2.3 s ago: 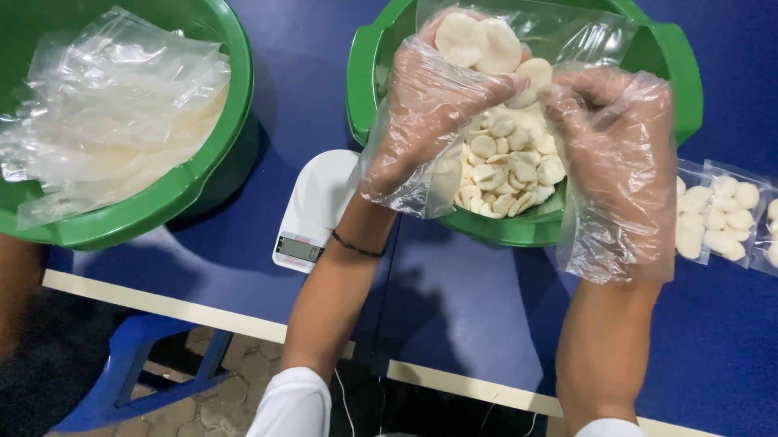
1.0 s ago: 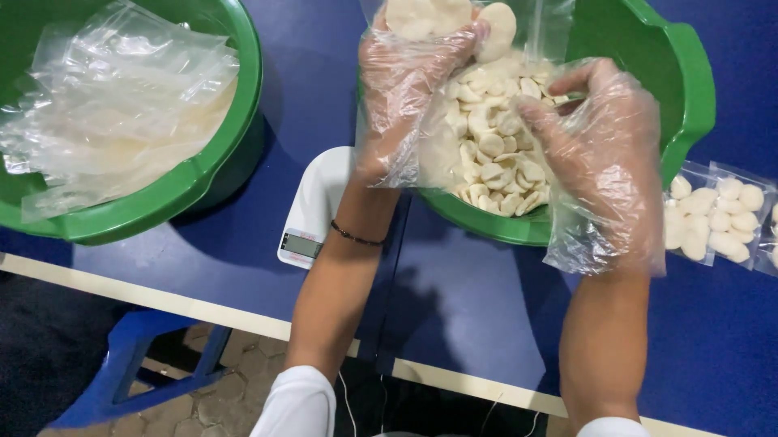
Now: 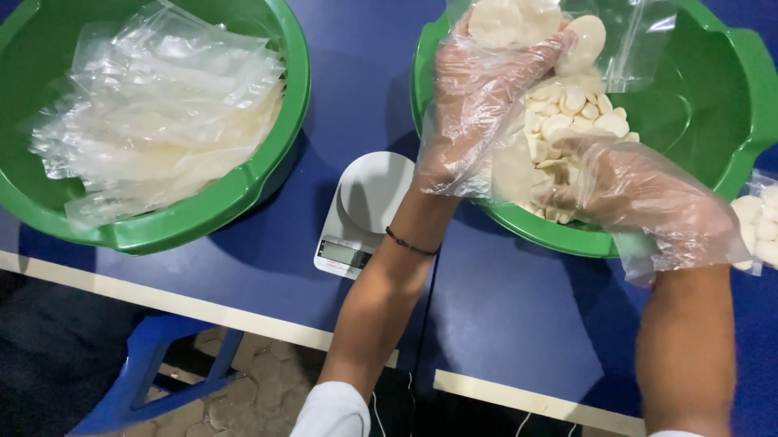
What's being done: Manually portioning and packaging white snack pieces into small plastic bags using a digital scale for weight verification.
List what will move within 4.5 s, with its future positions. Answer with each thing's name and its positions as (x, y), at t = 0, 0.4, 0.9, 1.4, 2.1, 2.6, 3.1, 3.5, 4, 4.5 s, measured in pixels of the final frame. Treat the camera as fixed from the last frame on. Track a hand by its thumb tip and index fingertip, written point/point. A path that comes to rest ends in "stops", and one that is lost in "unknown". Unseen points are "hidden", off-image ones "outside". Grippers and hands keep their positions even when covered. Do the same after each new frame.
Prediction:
clear zip bag with white snack pieces: (562, 34) (563, 31) (565, 28) (577, 34) (571, 44) (578, 46) (576, 42) (572, 39) (567, 30) (570, 26)
left hand: (568, 42)/(532, 13) (570, 43)/(525, 14) (574, 45)/(527, 17) (582, 45)/(545, 22) (575, 52)/(543, 38) (580, 54)/(549, 38) (581, 52)/(548, 26) (580, 49)/(538, 21) (577, 41)/(538, 13) (573, 43)/(524, 16)
right hand: (546, 203)/(551, 150) (554, 208)/(571, 216) (574, 167)/(558, 157) (555, 196)/(554, 156) (566, 196)/(541, 188) (551, 217)/(547, 205) (541, 217)/(535, 209) (622, 136)/(597, 111) (602, 133)/(582, 110) (558, 204)/(537, 164)

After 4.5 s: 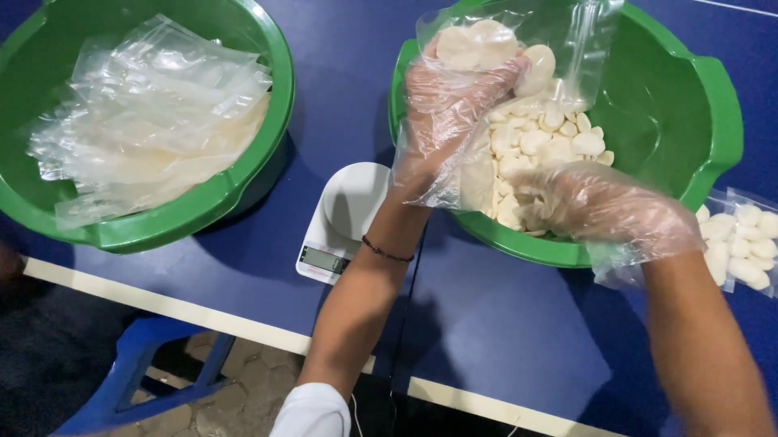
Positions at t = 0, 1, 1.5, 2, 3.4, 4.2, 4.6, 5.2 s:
clear zip bag with white snack pieces: (525, 52) (526, 56) (532, 59) (542, 63) (551, 68) (553, 71) (548, 66) (559, 69)
notched white snack piece: hidden (657, 62) (649, 67) (652, 72) (602, 61) (583, 57) (562, 49) (574, 53)
left hand: (526, 68)/(487, 41) (530, 67)/(492, 41) (537, 72)/(506, 50) (542, 72)/(514, 47) (548, 79)/(514, 51) (550, 82)/(519, 57) (547, 78)/(520, 50) (522, 79)/(519, 45)
right hand: (525, 218)/(510, 179) (656, 67)/(661, 65) (665, 64)/(661, 67) (672, 66)/(667, 77) (617, 78)/(623, 65) (599, 76)/(607, 72) (582, 88)/(582, 55) (586, 93)/(604, 46)

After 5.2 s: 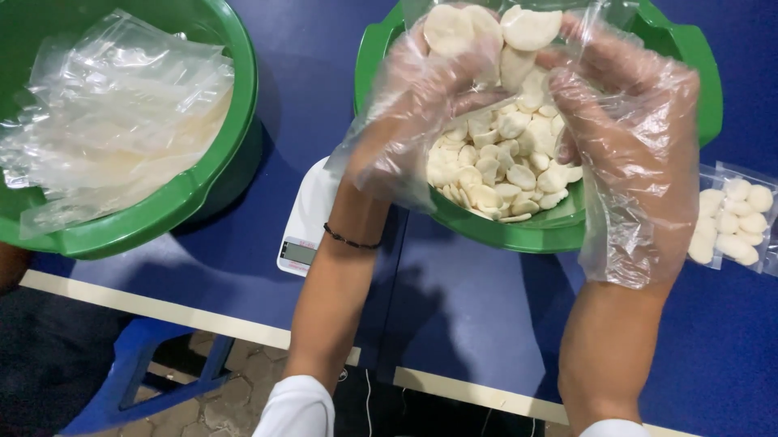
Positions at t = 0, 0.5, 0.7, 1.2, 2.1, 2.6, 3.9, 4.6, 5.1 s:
clear zip bag with white snack pieces: (517, 46) (514, 49) (521, 53) (528, 51) (530, 54) (511, 43) (487, 24) (436, 20) (457, 19)
notched white snack piece: (530, 28) (528, 29) (539, 37) (545, 31) (543, 37) (528, 24) hidden hidden hidden
left hand: (479, 59)/(477, 22) (497, 55)/(485, 28) (500, 65)/(485, 25) (502, 64)/(493, 18) (510, 73)/(490, 23) (502, 60)/(484, 19) (361, 107)/outside (382, 76)/(402, 21) (443, 27)/(441, 6)
right hand: (543, 70)/(560, 18) (537, 64)/(551, 36) (533, 73)/(548, 64) (548, 68)/(564, 63) (533, 72)/(541, 65) (535, 56)/(541, 38) (606, 26)/(620, 9) (492, 194)/(496, 206) (490, 141)/(498, 140)

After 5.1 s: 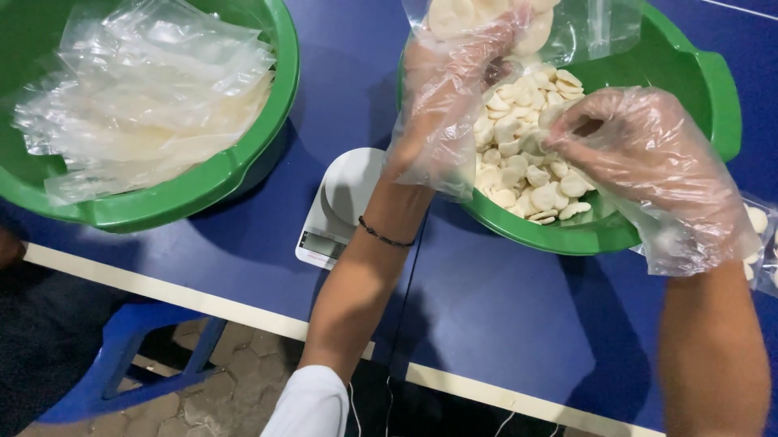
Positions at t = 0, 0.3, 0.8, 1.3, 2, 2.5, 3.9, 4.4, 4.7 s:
clear zip bag with white snack pieces: (530, 22) (546, 25) (571, 37) (581, 43) (573, 43) (572, 45) (530, 32) (537, 61) (528, 63)
round white snack piece: (559, 121) (644, 78) (721, 47) (626, 61) (612, 52) (610, 58) hidden hidden hidden
left hand: (518, 28)/(514, 8) (538, 32)/(532, 23) (559, 38)/(552, 27) (555, 50)/(546, 31) (541, 45)/(536, 39) (433, 27)/(522, 26) (445, 131)/(481, 13) (421, 161)/(489, 39) (404, 175)/(458, 18)
right hand: (539, 143)/(545, 143) (636, 83)/(651, 79) (714, 83)/(720, 46) (676, 44)/(675, 72) (647, 67)/(642, 54) (621, 78)/(643, 70) (502, 186)/(503, 159) (508, 198)/(506, 197) (523, 157)/(507, 161)

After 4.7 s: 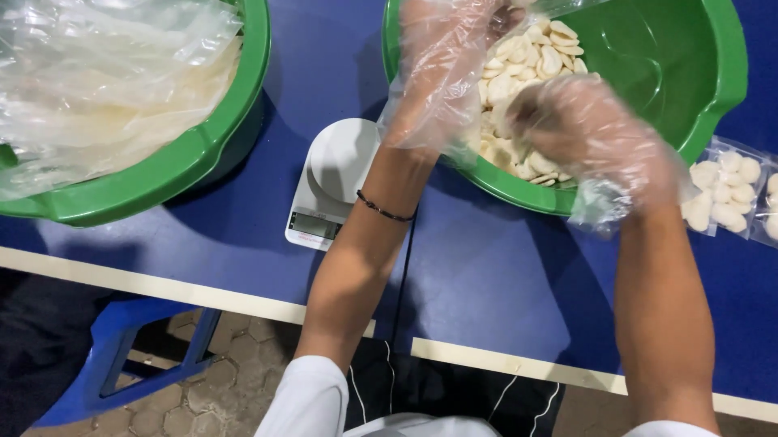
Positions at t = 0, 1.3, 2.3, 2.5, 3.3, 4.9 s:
clear zip bag with white snack pieces: (529, 7) outside outside outside (562, 96) (361, 163)
left hand: (394, 148)/outside outside (556, 2)/outside (542, 12)/outside (596, 10)/outside (378, 121)/(375, 131)

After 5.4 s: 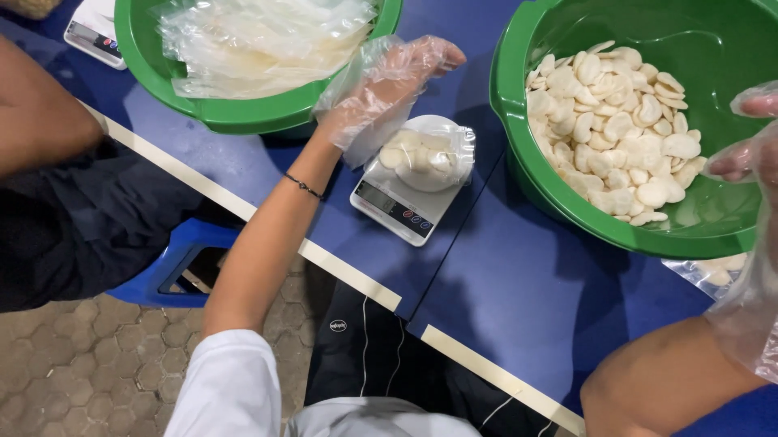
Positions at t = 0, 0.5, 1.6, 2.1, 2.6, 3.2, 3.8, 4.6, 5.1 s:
clear zip bag with white snack pieces: (423, 154) (423, 154) (481, 123) (606, 114) outside outside outside (734, 130) (744, 130)
left hand: (438, 52)/(461, 65) (442, 56)/(462, 66) (542, 155)/(497, 58) outside outside outside outside (599, 128)/(665, 139) (625, 174)/(666, 112)

